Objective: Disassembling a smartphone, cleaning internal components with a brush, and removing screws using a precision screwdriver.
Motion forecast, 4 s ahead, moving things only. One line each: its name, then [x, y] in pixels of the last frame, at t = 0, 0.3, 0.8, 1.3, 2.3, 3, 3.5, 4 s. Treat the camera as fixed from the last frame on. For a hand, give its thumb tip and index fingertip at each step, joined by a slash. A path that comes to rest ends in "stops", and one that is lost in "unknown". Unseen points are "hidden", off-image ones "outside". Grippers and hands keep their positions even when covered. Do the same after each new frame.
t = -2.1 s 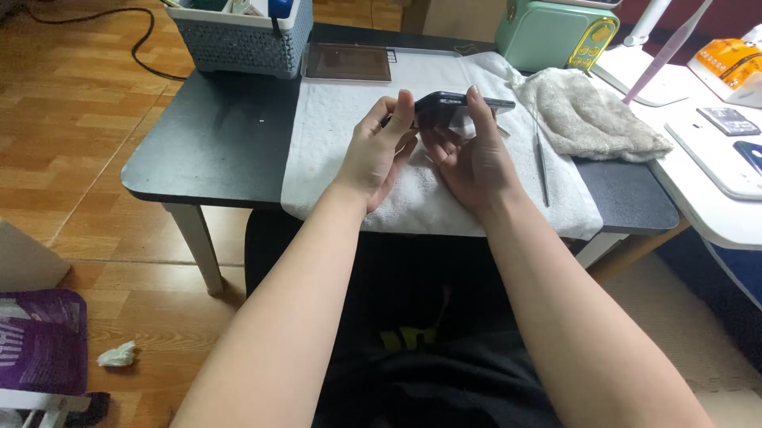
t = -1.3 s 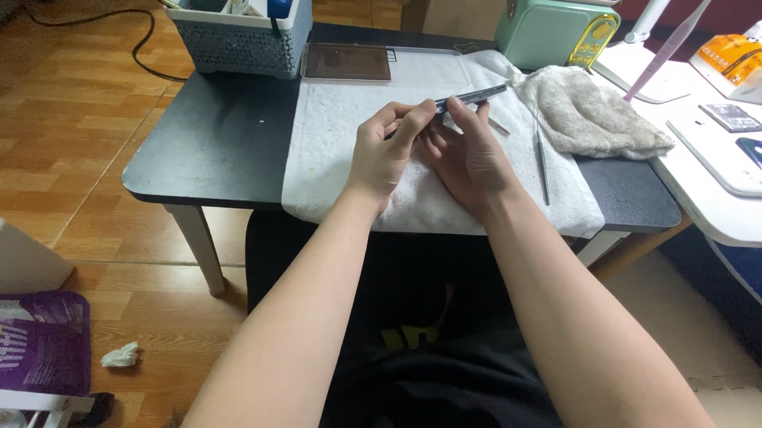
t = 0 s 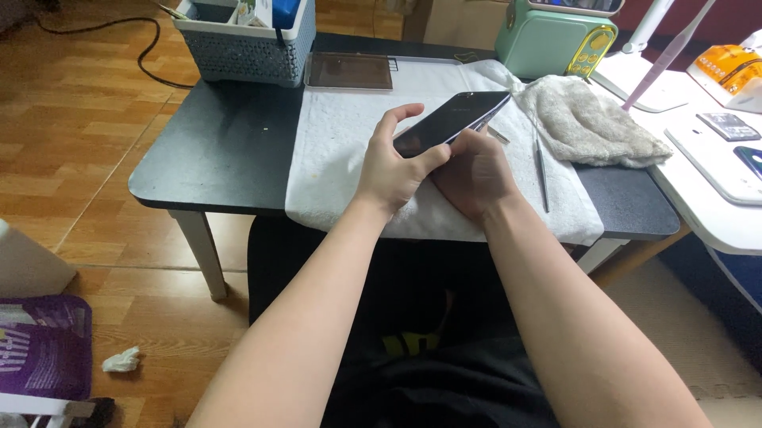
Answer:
smartphone body with yellow-edged battery: [458, 133] [463, 133] [466, 129] [468, 140] [465, 143] [472, 142] [465, 142] [414, 145]
black phone back cover: [450, 121] [455, 120] [457, 116] [459, 104] [406, 106] [400, 134] [380, 125] [348, 88]
left hand: [452, 149]/[422, 111] [457, 151]/[425, 108] [453, 142]/[424, 104] [455, 138]/[428, 108] [377, 119]/[381, 126] [410, 149]/[373, 110] [395, 145]/[353, 104] [367, 111]/[311, 86]
right hand: [446, 151]/[441, 109] [445, 156]/[439, 114] [444, 145]/[438, 113] [452, 123]/[443, 126] [465, 123]/[447, 132] [491, 123]/[468, 136] [479, 120]/[462, 133] [408, 126]/[428, 137]

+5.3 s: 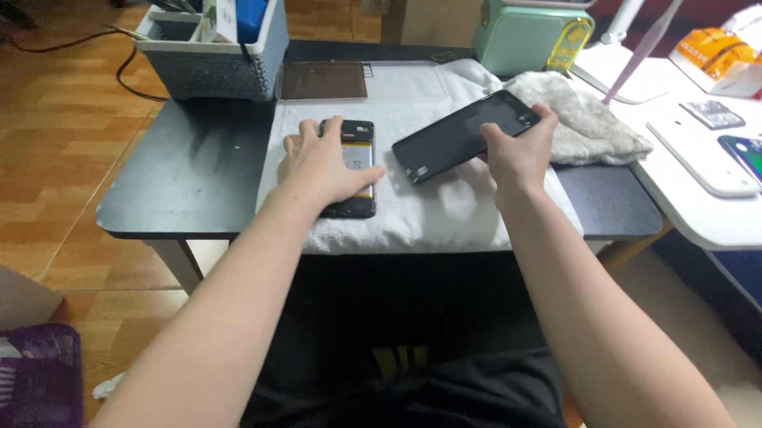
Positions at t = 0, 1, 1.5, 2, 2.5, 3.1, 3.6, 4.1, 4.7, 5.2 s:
smartphone body with yellow-edged battery: [348, 168] [308, 163] stops
black phone back cover: [466, 136] [447, 158] [444, 155] [444, 155] [444, 155] [444, 155] [445, 162] [445, 164] [436, 166] [440, 168]
pink toothbrush: [643, 50] [619, 32] [588, 35] [548, 38] [495, 127] [485, 193] [434, 206] [425, 223] [453, 195] [437, 198]
left hand: [388, 175]/[338, 122] [432, 147]/[422, 121] [434, 147]/[424, 133] [421, 138]/[419, 116] [447, 193]/[403, 102] [429, 185]/[386, 90] [423, 196]/[408, 140] [413, 191]/[410, 158] [430, 196]/[404, 130] [424, 199]/[395, 108]
right hand: [486, 127]/[537, 110] [609, 101]/[606, 97] [586, 92]/[586, 84] [548, 85]/[546, 55] [500, 105]/[478, 99] [519, 167]/[478, 188] [438, 208]/[421, 161] [404, 204]/[394, 183] [434, 173]/[417, 163] [419, 179]/[404, 162]

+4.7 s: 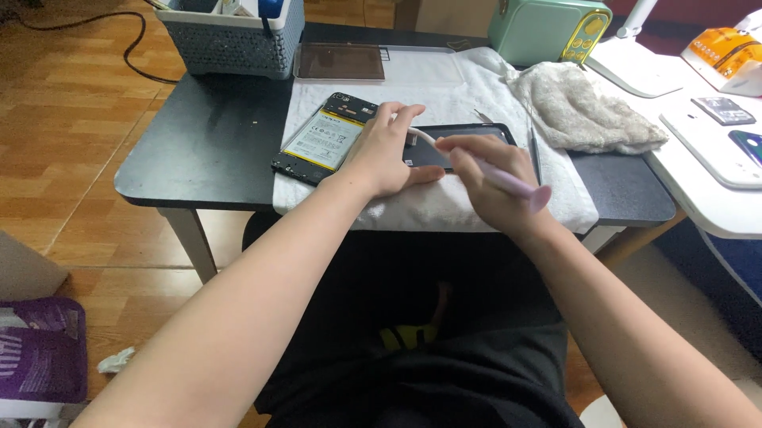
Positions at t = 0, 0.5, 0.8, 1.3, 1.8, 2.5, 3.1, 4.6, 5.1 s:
pink toothbrush: [476, 163] [462, 165] [462, 160] [458, 173] [452, 182] [463, 177] [461, 186] [479, 197] [476, 189]
left hand: [445, 174]/[421, 109] [439, 177]/[414, 86] [433, 178]/[413, 81] [430, 172]/[410, 76] [429, 175]/[410, 82] [439, 178]/[412, 85] [426, 173]/[411, 87] [432, 176]/[414, 99] [441, 177]/[416, 104]
right hand: [454, 147]/[437, 137] [438, 153]/[423, 137] [443, 140]/[428, 133] [434, 155]/[421, 147] [424, 163]/[415, 151] [443, 169]/[430, 149] [432, 168]/[419, 155] [462, 182]/[444, 173] [461, 178]/[443, 168]

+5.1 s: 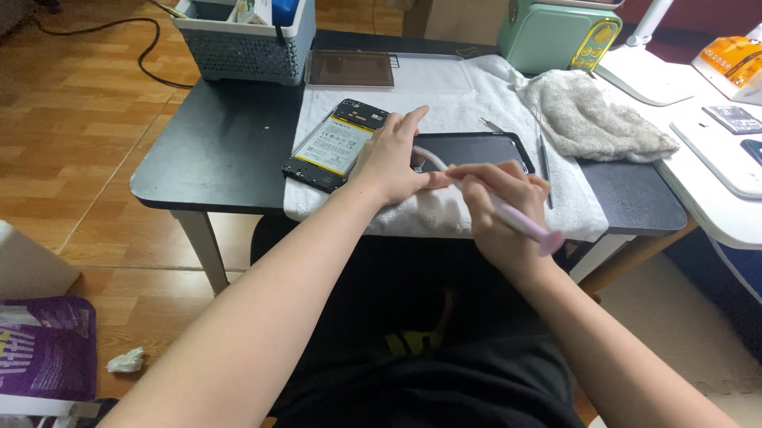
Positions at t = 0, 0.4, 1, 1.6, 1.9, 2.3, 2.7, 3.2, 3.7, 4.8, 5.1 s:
pink toothbrush: [486, 196] [490, 195] [495, 196] [485, 221] [508, 210] [515, 209] [511, 216] [508, 201] [492, 203] [497, 178] [494, 169]
left hand: [450, 183]/[426, 110] [447, 184]/[426, 114] [448, 182]/[428, 119] [449, 181]/[430, 124] [448, 178]/[426, 130] [448, 180]/[425, 129] [449, 179]/[424, 129] [451, 178]/[423, 127] stops
right hand: [470, 185]/[453, 175] [469, 182]/[449, 173] [475, 177]/[451, 168] [462, 209]/[445, 194] [490, 199]/[471, 189] [499, 200]/[475, 190] [496, 205]/[475, 193] [495, 192]/[471, 176] [469, 200]/[449, 181] [478, 173]/[459, 155] [455, 172]/[439, 153]

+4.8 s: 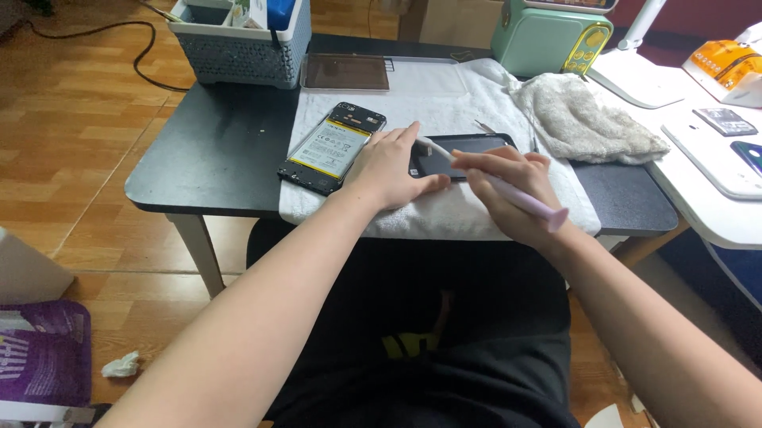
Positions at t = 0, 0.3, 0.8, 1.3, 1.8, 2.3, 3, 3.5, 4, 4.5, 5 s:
pink toothbrush: [489, 180] [486, 171] [504, 124] [518, 132] [514, 139] [510, 152] [510, 156] [524, 162] [525, 162] [513, 167] [528, 177]
right hand: [470, 175]/[452, 157] [447, 174]/[432, 156] [474, 115]/[468, 111] [501, 118]/[505, 122] [505, 120]/[508, 128] [495, 136]/[503, 144] [493, 138]/[495, 146] [512, 144]/[515, 156] [513, 144]/[512, 156] [496, 151]/[494, 160] [516, 156]/[513, 170]

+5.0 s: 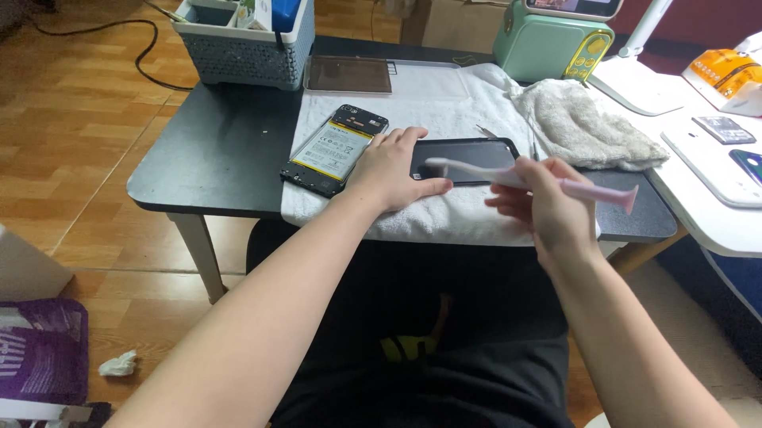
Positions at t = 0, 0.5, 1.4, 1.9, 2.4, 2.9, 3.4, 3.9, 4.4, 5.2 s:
pink toothbrush: [529, 182] [527, 220] [497, 230] [495, 212] [493, 216] [503, 206] [522, 193] [499, 192] [491, 200] [482, 191]
left hand: [453, 185]/[422, 134] [452, 185]/[422, 133] [450, 184]/[447, 160] [448, 184]/[446, 162] [448, 185]/[428, 129] stops
right hand: [517, 161]/[514, 175] [527, 194]/[522, 214] [471, 243]/[485, 204] [487, 222]/[478, 200] [490, 222]/[477, 214] [500, 210]/[486, 190] [516, 201]/[497, 179] [494, 202]/[477, 184] [486, 202]/[472, 184] [472, 188]/[456, 172]

